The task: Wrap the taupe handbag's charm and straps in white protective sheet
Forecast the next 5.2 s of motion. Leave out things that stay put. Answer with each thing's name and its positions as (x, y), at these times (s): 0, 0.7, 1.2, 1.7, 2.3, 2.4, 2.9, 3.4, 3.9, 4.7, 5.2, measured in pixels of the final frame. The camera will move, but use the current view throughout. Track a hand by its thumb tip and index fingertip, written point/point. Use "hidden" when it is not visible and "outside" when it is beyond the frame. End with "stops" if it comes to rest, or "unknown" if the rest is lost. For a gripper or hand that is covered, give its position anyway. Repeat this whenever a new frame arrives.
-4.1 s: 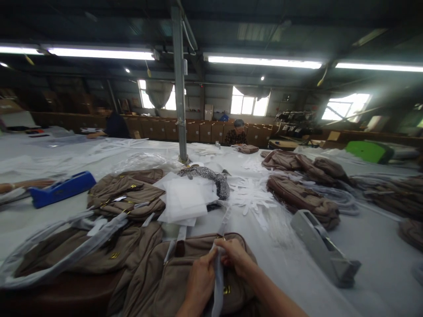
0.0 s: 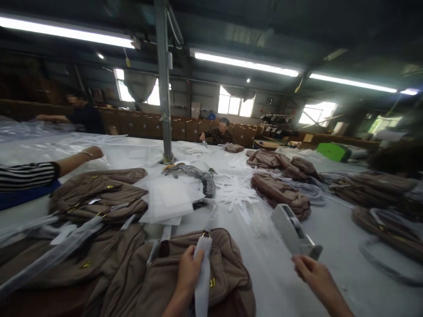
taupe handbag with wrapped handles: (195, 280) (181, 281) (175, 286) (171, 295) (178, 290) stops
white protective sheet around charm: (203, 273) (203, 276) (203, 274) (203, 276) (194, 286) (191, 287) (192, 286) (199, 274) (196, 273) (191, 284) (194, 278)
left hand: (204, 249)/(203, 255) (202, 250)/(202, 258) (202, 251)/(202, 256) (203, 250)/(201, 255) (204, 247)/(201, 252) (201, 253)/(204, 253) (193, 276)/(197, 280) (186, 286)/(197, 267) (184, 286)/(196, 263) (188, 287)/(181, 276) (190, 282)/(190, 269)

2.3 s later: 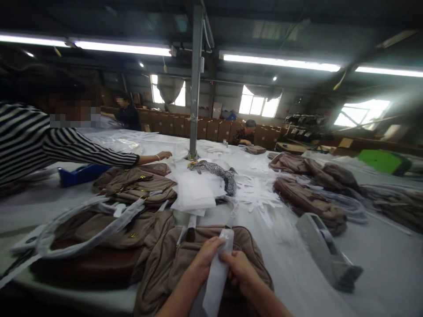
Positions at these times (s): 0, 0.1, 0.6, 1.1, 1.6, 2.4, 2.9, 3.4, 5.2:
white protective sheet around charm: (217, 271) (215, 272) (215, 272) (222, 263) (218, 262) (214, 270) (216, 265) (217, 261) (224, 259)
left hand: (228, 238)/(224, 243) (226, 243)/(227, 244) (217, 263)/(220, 267) (211, 270)/(220, 256) (209, 269)/(219, 252) (213, 270)/(206, 260) (215, 267)/(213, 256) (217, 275)/(221, 264) (221, 267)/(221, 272)

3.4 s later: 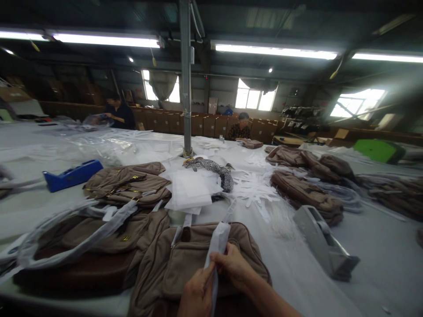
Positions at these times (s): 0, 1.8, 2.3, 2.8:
white protective sheet around charm: (214, 259) (220, 258) (219, 263) (218, 268)
left hand: (213, 274)/(217, 262) (217, 266)/(217, 270) unknown

